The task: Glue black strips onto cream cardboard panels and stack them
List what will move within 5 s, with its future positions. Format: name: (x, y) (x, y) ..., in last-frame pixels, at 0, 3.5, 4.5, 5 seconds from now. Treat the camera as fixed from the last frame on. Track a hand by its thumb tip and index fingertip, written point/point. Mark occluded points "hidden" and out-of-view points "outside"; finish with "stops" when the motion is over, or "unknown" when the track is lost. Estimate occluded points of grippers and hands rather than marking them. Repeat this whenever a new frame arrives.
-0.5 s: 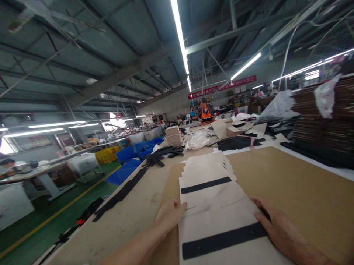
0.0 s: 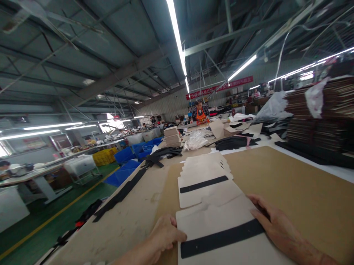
right hand: (251, 209)/(244, 199) outside unknown

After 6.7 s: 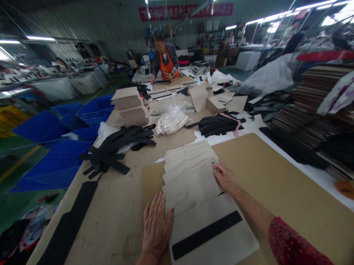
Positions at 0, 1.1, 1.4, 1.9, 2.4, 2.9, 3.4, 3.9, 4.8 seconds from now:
row of overlapping cream panels: (200, 202) (200, 198) (198, 195) (196, 191) (195, 190) (196, 189) (200, 203) stops
left hand: (170, 210)/(165, 195) (172, 211)/(168, 194) (172, 211)/(169, 195) (164, 180)/(161, 171) (167, 181)/(166, 171) (168, 182)/(167, 172) (159, 185)/(158, 178) (173, 209)/(169, 194) (174, 210)/(168, 195)
right hand: (216, 171)/(212, 167) (216, 173)/(213, 169) (215, 172)/(214, 170) (211, 156)/(209, 152) (211, 158)/(209, 154) (212, 158)/(209, 156) (234, 185)/(230, 183) (227, 189)/(224, 186) (220, 188)/(219, 173)

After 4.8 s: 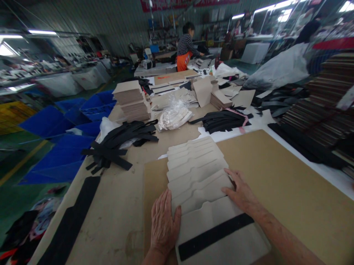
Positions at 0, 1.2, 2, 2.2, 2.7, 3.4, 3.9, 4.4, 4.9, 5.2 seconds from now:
row of overlapping cream panels: (206, 202) (205, 201) (205, 198) (205, 196) (205, 198) (204, 192) (204, 194) (207, 204) (207, 203) (206, 201)
left hand: (177, 207)/(171, 193) (177, 207)/(174, 192) (177, 207)/(174, 192) (176, 207)/(174, 192) (177, 206)/(174, 191) (177, 207)/(174, 191) (176, 206)/(174, 191) (176, 207)/(172, 192) (170, 192)/(170, 185) (171, 188)/(171, 185)
right hand: (226, 187)/(224, 171) (225, 183)/(226, 175) (216, 156)/(211, 152) (214, 155)/(210, 152) (217, 157)/(214, 155) (210, 151)/(208, 148) (214, 152)/(212, 148) (272, 233)/(266, 219) (234, 174)/(228, 173) (231, 173)/(227, 173)

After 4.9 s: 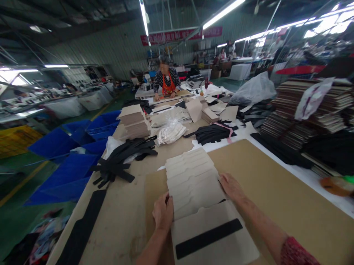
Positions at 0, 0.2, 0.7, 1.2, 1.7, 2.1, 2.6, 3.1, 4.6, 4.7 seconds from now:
left hand: (169, 198)/(169, 193) (169, 195)/(169, 193) (170, 196)/(170, 196) (169, 193)/(169, 195) (168, 189)/(167, 191) (170, 209)/(165, 206) (172, 216)/(165, 210) (171, 214)/(167, 211) (178, 224)/(172, 213) (177, 224)/(173, 215)
right hand: (221, 179)/(218, 179) (220, 178)/(217, 179) (216, 175)/(214, 173) (215, 173)/(216, 174) (212, 169)/(213, 169) (224, 187)/(223, 187) (221, 195)/(221, 189) (222, 199)/(220, 187) (236, 206)/(234, 200) (239, 212)/(237, 205)

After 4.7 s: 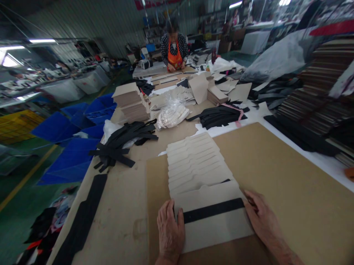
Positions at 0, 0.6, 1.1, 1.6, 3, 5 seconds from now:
row of overlapping cream panels: (204, 190) (205, 193) (203, 192) (200, 190) (201, 193) (197, 176)
left hand: (179, 210)/(174, 201) (178, 213)/(179, 213) (179, 212)/(176, 208) (179, 212)/(176, 208) (174, 212)/(175, 214) unknown
right hand: (246, 201)/(243, 193) (247, 208)/(245, 199) (242, 196)/(239, 189) (215, 176)/(210, 170) (216, 186)/(210, 177) outside/(221, 252)

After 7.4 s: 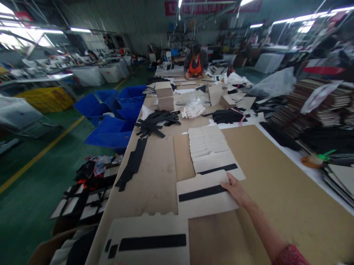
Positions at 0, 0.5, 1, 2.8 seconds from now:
cream panel with black strip: (206, 194) (219, 179) (220, 179) hidden
cream panel with black strip: (150, 243) (150, 243) hidden (225, 184)
right hand: (221, 184)/(218, 176) (234, 168)/(231, 163) (227, 173)/(226, 167) (232, 172)/(234, 166)

